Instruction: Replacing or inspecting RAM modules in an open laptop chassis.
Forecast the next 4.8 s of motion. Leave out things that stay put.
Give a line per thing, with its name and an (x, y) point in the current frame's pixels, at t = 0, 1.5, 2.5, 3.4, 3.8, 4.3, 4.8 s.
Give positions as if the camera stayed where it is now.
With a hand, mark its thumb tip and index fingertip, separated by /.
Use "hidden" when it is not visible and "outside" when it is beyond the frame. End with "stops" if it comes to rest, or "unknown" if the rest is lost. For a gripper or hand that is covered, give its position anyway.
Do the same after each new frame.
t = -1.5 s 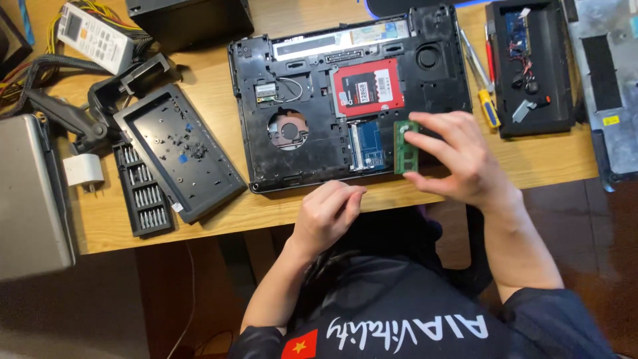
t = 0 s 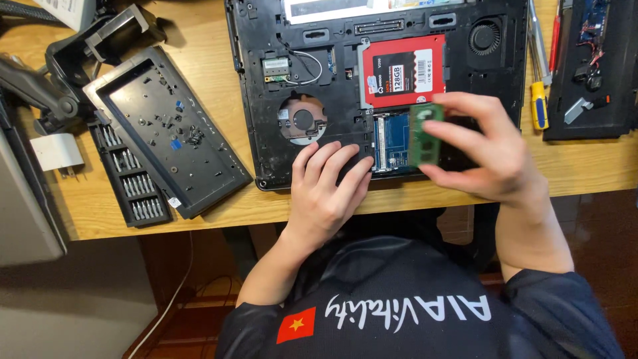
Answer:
green RAM module: (426, 136) (397, 174) (346, 144) (365, 106) (374, 89) (358, 85) (369, 75)
yellow-handled screwdriver: (537, 86) (537, 86) hidden (558, 70) (502, 65) (486, 59) outside
left hand: (365, 174)/(368, 158) (380, 176)/(387, 153) (356, 148)/(357, 129) (354, 135)/(373, 108) (357, 120)/(387, 88) (369, 127)/(367, 74) (359, 111)/(369, 71)
right hand: (423, 170)/(425, 127) (414, 192)/(407, 157) (537, 51)/(552, 40) (562, 43)/(570, 52) (474, 67)/(462, 31) (466, 69)/(464, 40) outside

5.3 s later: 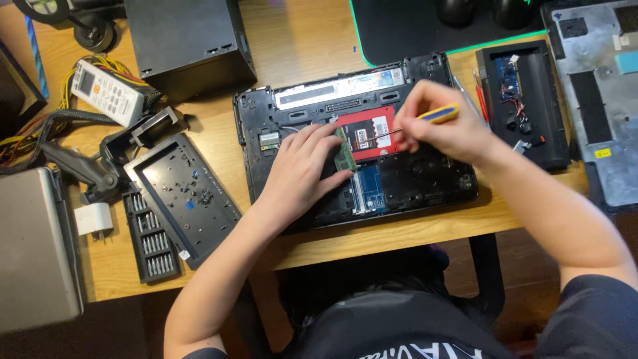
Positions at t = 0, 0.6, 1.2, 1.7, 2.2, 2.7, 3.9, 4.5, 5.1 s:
green RAM module: (344, 152) (326, 156) (343, 194) (355, 196) stops
yellow-handled screwdriver: (421, 120) (390, 178) (390, 234) (390, 242) (386, 243) (379, 244) (387, 230) (381, 233) (383, 236)
left hand: (346, 176)/(339, 141) (327, 161)/(330, 151) (333, 195)/(346, 179) (341, 194)/(358, 176) (334, 192)/(355, 174) (339, 196)/(356, 177) (351, 196)/(357, 171) stops
right hand: (406, 126)/(408, 119) (391, 192)/(380, 180) (380, 228)/(382, 217) (378, 236)/(377, 224) (374, 237)/(372, 224) (379, 235)/(376, 222) (378, 232)/(387, 212) (383, 230)/(383, 211) (383, 232)/(383, 212)

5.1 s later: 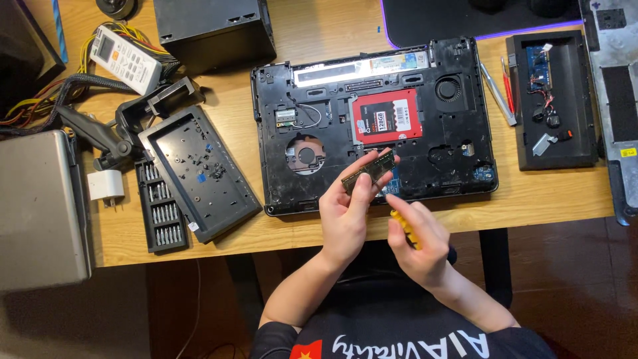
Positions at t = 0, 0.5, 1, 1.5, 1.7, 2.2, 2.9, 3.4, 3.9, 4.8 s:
yellow-handled screwdriver: (397, 215) (400, 209) (401, 212) (410, 208) (412, 206) (411, 209) (399, 211) (396, 206) (396, 213) (401, 209)
right hand: (396, 214)/(397, 193) (393, 214)/(394, 192) (401, 211)/(403, 189) (408, 207)/(411, 187) (409, 206)/(413, 186) (408, 210)/(411, 189) (395, 210)/(392, 193) (392, 211)/(394, 190) (390, 215)/(393, 196) (396, 212)/(398, 195)

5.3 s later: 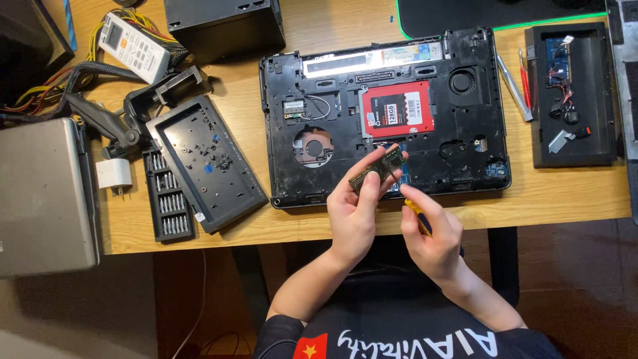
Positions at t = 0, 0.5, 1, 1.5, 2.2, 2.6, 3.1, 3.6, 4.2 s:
yellow-handled screwdriver: (410, 203) (417, 200) (417, 202) (420, 197) (421, 197) (421, 195) (416, 197) (417, 198) (412, 202)
right hand: (408, 205)/(413, 187) (412, 202)/(418, 183) (415, 198)/(418, 181) (419, 198)/(419, 180) (419, 199)/(421, 177) (418, 196)/(418, 174) (416, 198)/(414, 176) (416, 200)/(414, 179) (408, 205)/(407, 185)

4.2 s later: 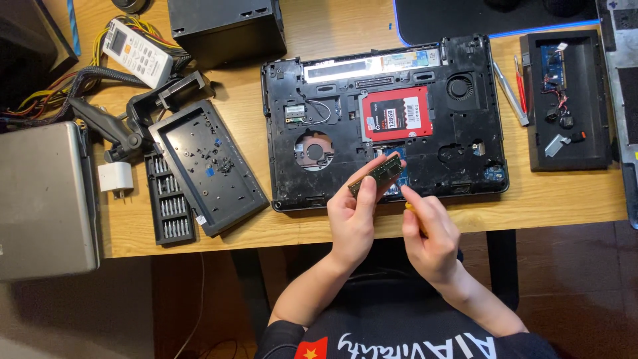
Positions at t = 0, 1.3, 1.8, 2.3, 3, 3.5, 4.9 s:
green RAM module: (376, 175) (380, 174) (377, 174) (378, 177) (377, 177) (420, 177) (394, 175)
yellow-handled screwdriver: (410, 206) (414, 207) (418, 203) (422, 202) (406, 212) (433, 199) (422, 212)
left hand: (369, 178)/(384, 154) (372, 178)/(386, 155) (369, 178)/(383, 155) (371, 180)/(384, 157) (371, 180)/(383, 158) (408, 207)/(413, 174) (376, 184)/(382, 164)
right hand: (406, 210)/(404, 190) (413, 207)/(414, 187) (416, 204)/(417, 183) (418, 203)/(420, 182) (406, 212)/(405, 193) (425, 206)/(427, 179) (413, 206)/(416, 190)

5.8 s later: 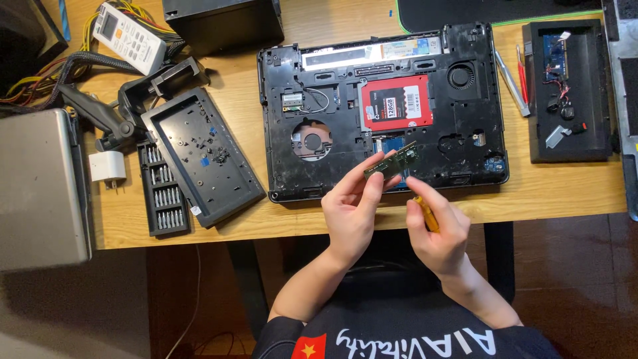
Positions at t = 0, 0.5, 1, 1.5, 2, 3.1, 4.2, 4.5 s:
green RAM module: (393, 164) (394, 163) (394, 163) (394, 164) (390, 164) (389, 168) (368, 178) (367, 176)
yellow-handled screwdriver: (420, 201) (407, 211) (407, 207) (410, 205) (410, 204) (407, 206) (434, 205) (430, 201)
left hand: (377, 176)/(380, 151) (369, 173)/(381, 151) (369, 173)/(380, 152) (368, 173)/(380, 154) (365, 174)/(376, 155) (358, 173)/(377, 155) (361, 171)/(359, 141) (360, 169)/(361, 142)
right hand: (411, 201)/(414, 181) (402, 205)/(405, 187) (400, 204)/(402, 187) (399, 204)/(401, 187) (401, 202)/(405, 184) (401, 202)/(404, 182) (432, 202)/(424, 189) (426, 198)/(416, 186)

